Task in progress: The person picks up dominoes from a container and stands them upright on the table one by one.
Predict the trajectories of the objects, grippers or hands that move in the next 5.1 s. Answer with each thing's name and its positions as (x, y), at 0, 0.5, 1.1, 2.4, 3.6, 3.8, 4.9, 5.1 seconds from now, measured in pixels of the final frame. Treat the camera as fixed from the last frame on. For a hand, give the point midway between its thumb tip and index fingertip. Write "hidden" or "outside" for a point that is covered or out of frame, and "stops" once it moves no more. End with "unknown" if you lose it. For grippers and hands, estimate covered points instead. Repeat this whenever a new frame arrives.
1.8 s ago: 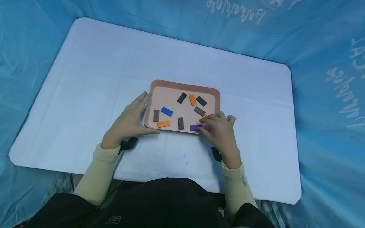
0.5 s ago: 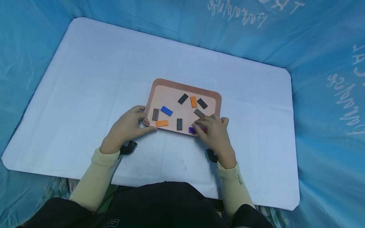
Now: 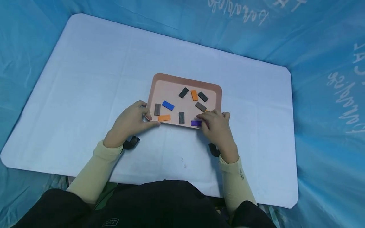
pink plastic tray: (184, 102) (185, 96) stops
purple domino: (196, 124) (196, 117) (196, 115) (196, 117) stops
left hand: (154, 125) (156, 117) (155, 109) stops
right hand: (201, 118) (196, 116) (193, 117) (192, 118) (191, 117) (191, 118) (194, 116) (195, 116)

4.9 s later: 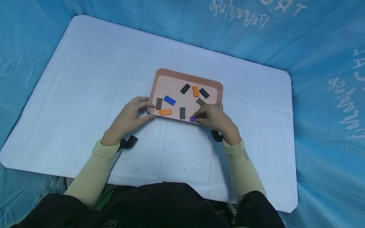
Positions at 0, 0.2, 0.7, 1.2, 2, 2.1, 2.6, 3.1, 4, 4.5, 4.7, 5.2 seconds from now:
purple domino: (193, 119) (194, 119) (193, 115) (194, 115) (201, 108) (204, 106) (224, 102) (232, 103) (228, 105) stops
right hand: (194, 119) (196, 119) (194, 116) (193, 116) (202, 108) (204, 107) (224, 103) (232, 103) (229, 105) (229, 107) stops

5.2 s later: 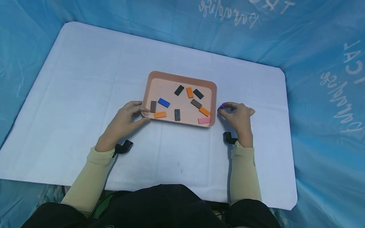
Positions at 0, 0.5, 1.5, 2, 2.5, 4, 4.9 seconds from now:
orange domino: (204, 111) (204, 111) (204, 111) (204, 111) (204, 111) (204, 110) (211, 106)
right hand: (222, 108) (222, 108) (230, 107) (225, 106) (211, 109) (203, 111) (210, 106)

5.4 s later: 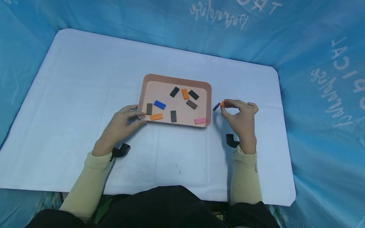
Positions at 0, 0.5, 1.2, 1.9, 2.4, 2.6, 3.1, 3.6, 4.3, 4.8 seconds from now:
right hand: (224, 104) (227, 107) (224, 108) (223, 109) (222, 109) (223, 109) (226, 109) (228, 109) (216, 111) (207, 115)

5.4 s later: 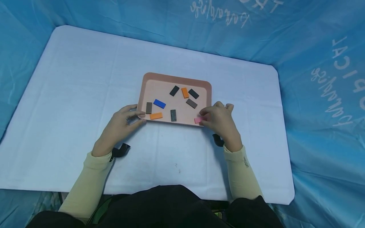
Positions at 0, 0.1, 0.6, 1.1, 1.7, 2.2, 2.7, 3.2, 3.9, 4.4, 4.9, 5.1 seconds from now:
pink domino: (198, 120) (199, 120) (199, 120) (198, 121) (198, 120) (198, 120) (198, 118) (197, 115) (201, 112) (203, 113) (203, 113) (205, 111)
right hand: (201, 119) (200, 119) (200, 121) (200, 121) (199, 120) (199, 121) (199, 120) (198, 116) (202, 114) (205, 114) stops

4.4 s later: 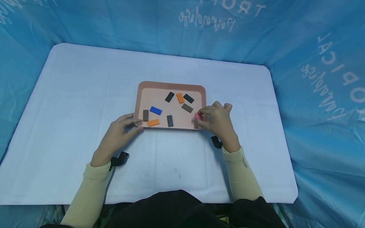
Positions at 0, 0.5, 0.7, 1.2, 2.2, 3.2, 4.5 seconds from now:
pink domino: (197, 117) (198, 116) (200, 114) (209, 110) (222, 110) (220, 112) (219, 113)
right hand: (199, 117) (199, 117) (200, 115) (210, 111) (223, 111) (222, 112) (220, 114)

